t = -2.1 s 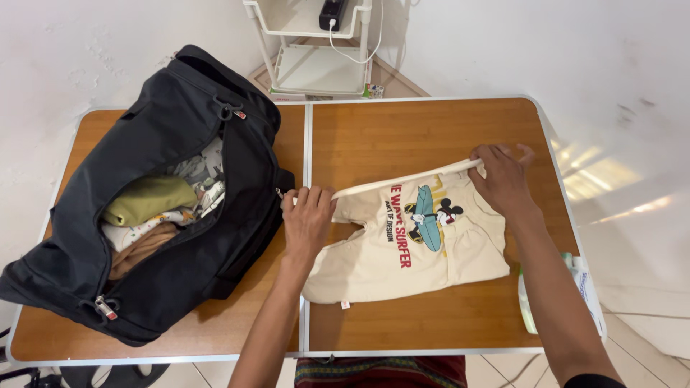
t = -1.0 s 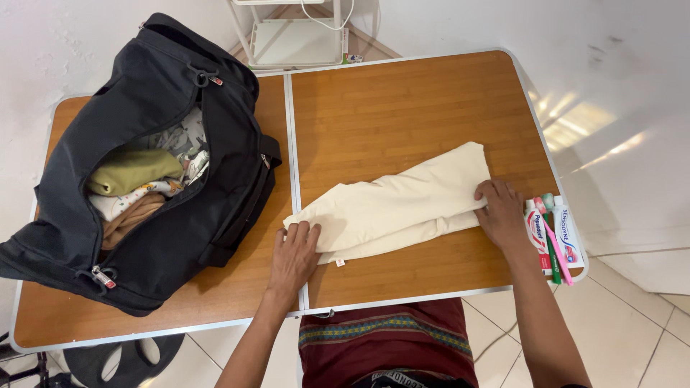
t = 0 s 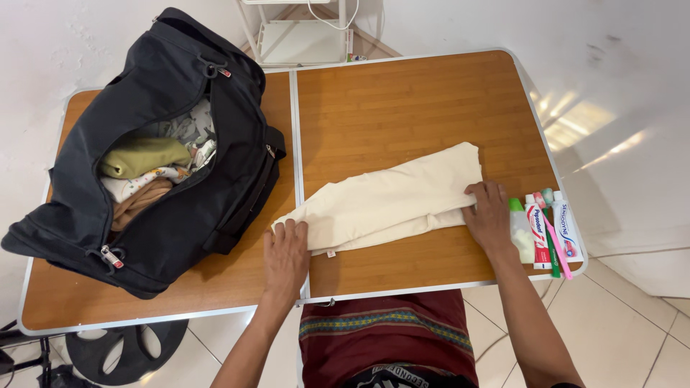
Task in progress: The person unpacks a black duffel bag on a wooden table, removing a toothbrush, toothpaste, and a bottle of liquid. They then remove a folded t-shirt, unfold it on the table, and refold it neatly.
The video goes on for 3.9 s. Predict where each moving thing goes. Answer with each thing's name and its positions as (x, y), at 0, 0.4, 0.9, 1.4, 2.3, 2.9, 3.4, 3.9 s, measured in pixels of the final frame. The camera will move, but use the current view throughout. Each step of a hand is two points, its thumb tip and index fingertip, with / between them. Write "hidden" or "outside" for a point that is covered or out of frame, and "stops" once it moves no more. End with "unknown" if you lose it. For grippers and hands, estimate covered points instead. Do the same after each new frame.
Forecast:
left hand: (302, 246)/(300, 230) (409, 236)/(398, 204) (431, 199)/(440, 183) (436, 227)/(438, 191) (421, 224)/(425, 210) (400, 217)/(407, 204) (366, 218)/(372, 206) (320, 241)/(328, 224)
right hand: (466, 203)/(468, 190) (471, 198)/(471, 186) (478, 204)/(478, 192) (476, 219)/(475, 207) (467, 220)/(465, 206) (426, 224)/(422, 203) stops

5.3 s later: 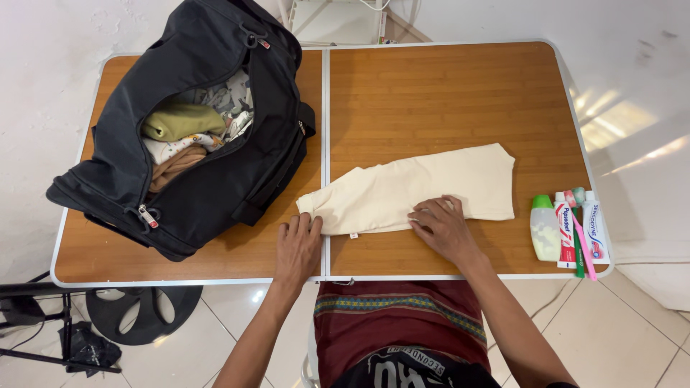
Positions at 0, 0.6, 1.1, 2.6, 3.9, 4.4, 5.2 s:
left hand: (316, 234)/(317, 220) (322, 232)/(317, 215) (335, 225)/(324, 208) (338, 187)/(342, 177) (436, 202)/(425, 168) (436, 204)/(425, 168) (450, 199)/(438, 164)
right hand: (414, 224)/(414, 219) (418, 216)/(417, 213) (424, 210)/(424, 206) (385, 177)/(394, 148) (430, 183)/(431, 157) (442, 178)/(448, 150) (448, 174)/(459, 147)

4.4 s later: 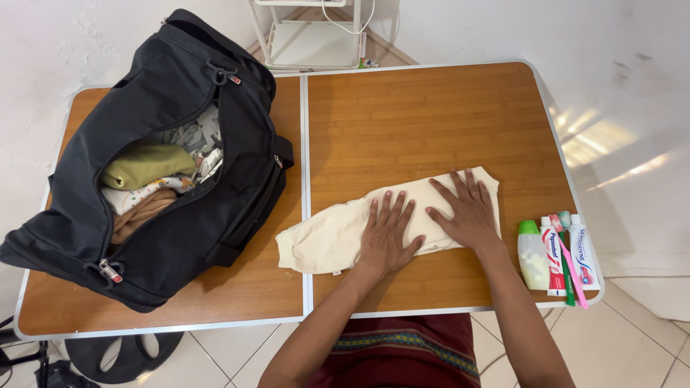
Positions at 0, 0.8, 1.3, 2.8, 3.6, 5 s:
cream printed t-shirt: (394, 221) (394, 223) (395, 223) (394, 229) (392, 231) (418, 228)
left hand: (423, 238)/(410, 200) (437, 231)/(423, 196) (416, 236)/(406, 201) (330, 257)/(317, 225) (297, 243)/(286, 233) (365, 241)/(365, 220)
right hand: (427, 210)/(433, 180) (434, 206)/(443, 177) (434, 205)/(448, 176) (355, 244)/(359, 209) (344, 254)/(349, 217) (372, 249)/(391, 216)

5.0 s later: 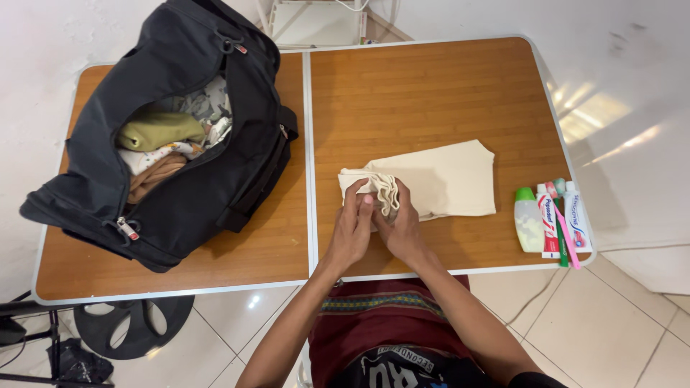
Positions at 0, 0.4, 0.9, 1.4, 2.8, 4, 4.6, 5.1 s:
cream printed t-shirt: (418, 186) (419, 182) (421, 183) (421, 182) (424, 182) (424, 180) (418, 179) (373, 176)
left hand: (368, 198)/(367, 180) (382, 229)/(379, 195) (380, 226)/(375, 195) (352, 192)/(344, 170) (388, 189)/(387, 177) (388, 198)/(376, 168) (364, 190)/(354, 193) (336, 162)/(322, 160)
right hand: (374, 209)/(392, 178) (397, 198)/(405, 176) (403, 192)/(415, 166) (396, 190)/(404, 162) (409, 196)/(417, 173) (399, 202)/(403, 172) (383, 204)/(395, 171) (345, 192)/(346, 167)

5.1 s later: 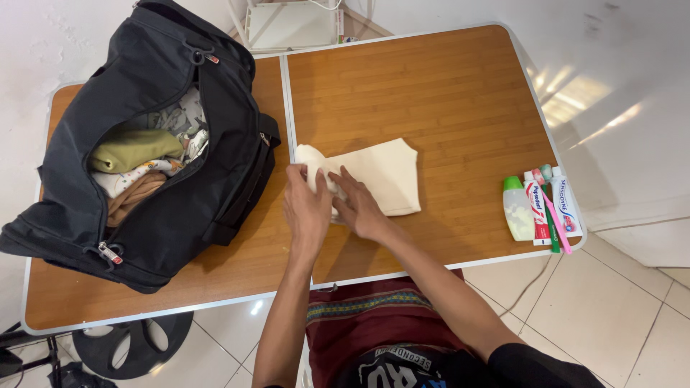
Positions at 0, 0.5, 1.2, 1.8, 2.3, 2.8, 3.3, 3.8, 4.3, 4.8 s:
cream printed t-shirt: (359, 182) (373, 177) (379, 179) (373, 179) (375, 180) (373, 176) (373, 178) (375, 176) (383, 165) (414, 144)
left hand: (320, 171)/(306, 170) (400, 181)/(389, 163) (387, 181)/(384, 164) (390, 189)/(379, 156) (384, 188)/(376, 156) (386, 182)/(376, 154) (381, 182)/(375, 155) (378, 185)/(371, 158) (383, 174)/(378, 147) (416, 155)/(412, 128)
right hand: (333, 200)/(332, 174) (402, 163)/(388, 175) (401, 155)/(403, 155) (391, 167)/(387, 150) (382, 172)/(389, 144) (387, 176)/(387, 152) (388, 180)/(387, 154) (385, 182)/(389, 154) (393, 170)/(397, 144) (423, 151)/(430, 126)

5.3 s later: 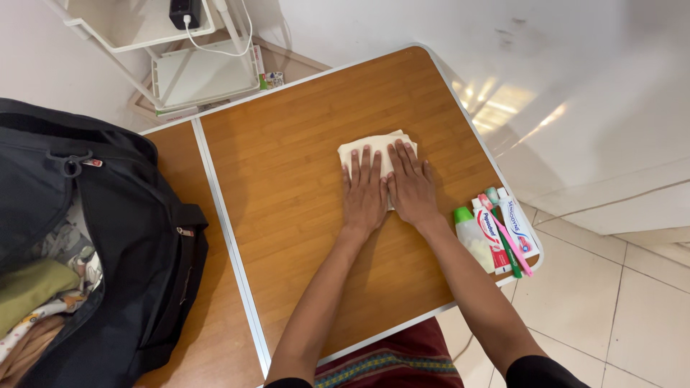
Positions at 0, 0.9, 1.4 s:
left hand: (384, 179)/(376, 152) (377, 197)/(372, 169) (338, 239)/(328, 215)
right hand: (391, 174)/(392, 146) (391, 190)/(390, 165) (344, 237)/(337, 215)

